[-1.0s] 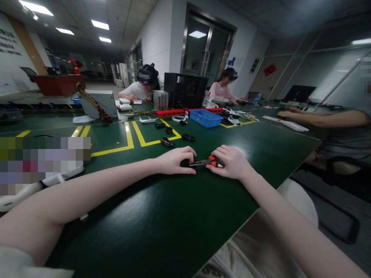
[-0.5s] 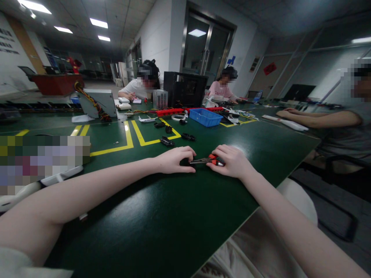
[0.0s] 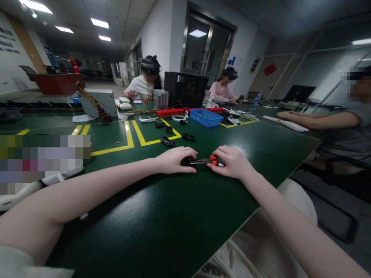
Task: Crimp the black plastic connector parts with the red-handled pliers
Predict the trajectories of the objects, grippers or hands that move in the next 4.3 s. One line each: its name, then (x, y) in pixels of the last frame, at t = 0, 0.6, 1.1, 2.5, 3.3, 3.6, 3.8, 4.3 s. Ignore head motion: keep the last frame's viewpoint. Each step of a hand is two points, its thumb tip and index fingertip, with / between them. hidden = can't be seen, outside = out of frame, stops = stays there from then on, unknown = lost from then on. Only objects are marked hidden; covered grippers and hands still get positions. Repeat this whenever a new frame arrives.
left hand: (196, 172)/(196, 161) (195, 171)/(198, 151) (196, 171)/(195, 155) (196, 174)/(188, 160) (196, 173)/(189, 162) (196, 172)/(191, 160) (196, 173)/(189, 161) (197, 174)/(187, 161)

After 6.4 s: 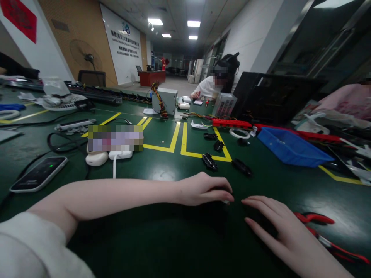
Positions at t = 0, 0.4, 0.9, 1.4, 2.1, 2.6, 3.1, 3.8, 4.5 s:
black plastic connector: (220, 208) (209, 190) (205, 183) (208, 207) (212, 207) (209, 204) stops
small metal pin: hidden (211, 207) (218, 204) (225, 201) (224, 203) (215, 204) hidden hidden hidden
left hand: (233, 202)/(233, 200) (221, 174)/(222, 183) (213, 187)/(216, 183) (205, 213)/(223, 208) (209, 216)/(224, 204) (207, 221)/(216, 196) (208, 218)/(214, 194) (207, 218)/(222, 190) (208, 219)/(223, 191)
right hand: (248, 222)/(241, 203) (228, 222)/(220, 206) (220, 207)/(213, 207) (237, 206)/(226, 202) (231, 208)/(224, 202) (221, 207)/(213, 198) (218, 203)/(211, 200) stops

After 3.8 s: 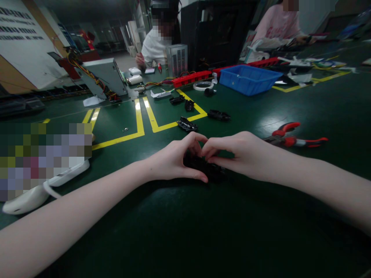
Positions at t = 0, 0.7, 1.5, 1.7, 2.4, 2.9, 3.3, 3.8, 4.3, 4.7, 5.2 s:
red-handled needle-nose pliers: (288, 137) (288, 137) (288, 137) (288, 137) (288, 139) (291, 137) (289, 146) (243, 147) (254, 144) (253, 144) (250, 146)
left hand: (208, 183)/(210, 145) (208, 183)/(211, 145) (209, 182)/(212, 146) (209, 180)/(208, 153) (209, 177)/(214, 162) (210, 179)/(213, 164) (210, 178)/(214, 164) (208, 172)/(209, 161) (207, 170)/(209, 159) (206, 168)/(216, 152) (207, 166)/(217, 157)
right hand: (210, 160)/(203, 160) (209, 161)/(202, 163) (205, 166)/(197, 167) (205, 162)/(199, 161) (277, 149)/(271, 129) (284, 143)/(289, 137) (285, 151)/(292, 141) (238, 154)/(241, 138) (249, 152)/(254, 136) (248, 152)/(253, 137) (246, 155)/(249, 140)

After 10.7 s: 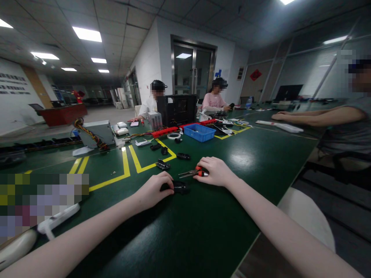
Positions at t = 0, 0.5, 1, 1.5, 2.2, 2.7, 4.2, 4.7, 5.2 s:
black plastic connector: (178, 188) (179, 195) (179, 195) (179, 195) (178, 200) (178, 200) (181, 200) (181, 200) hidden
small metal pin: hidden hidden (175, 182) (176, 182) (181, 193) (180, 194) hidden hidden hidden
left hand: (173, 191)/(173, 191) (176, 192)/(174, 193) (176, 184)/(174, 186) (177, 189)/(178, 183) (177, 209)/(183, 178) (178, 209)/(184, 182) (184, 207)/(185, 196) (183, 207)/(185, 197) unknown
right hand: (195, 177)/(199, 170) (191, 172)/(191, 168) (176, 183)/(177, 184) (178, 181)/(178, 182) (184, 192)/(182, 194) (184, 193)/(182, 196) unknown

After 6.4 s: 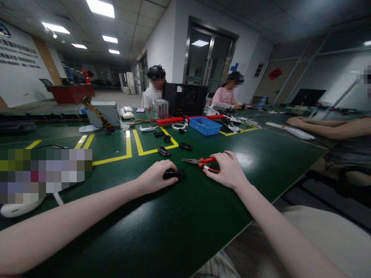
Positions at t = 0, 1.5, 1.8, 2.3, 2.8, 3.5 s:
red-handled needle-nose pliers: (203, 164) (199, 172) (202, 168) (205, 170) stops
left hand: (177, 179)/(177, 172) (176, 177)/(181, 167) (177, 176)/(182, 168) (176, 175)/(183, 168) (176, 176)/(183, 168) (175, 176)/(181, 164)
right hand: (205, 168)/(210, 160) (203, 178)/(201, 163) (205, 174)/(203, 158) (206, 176)/(207, 166) (204, 177)/(205, 166) (204, 178)/(206, 166)

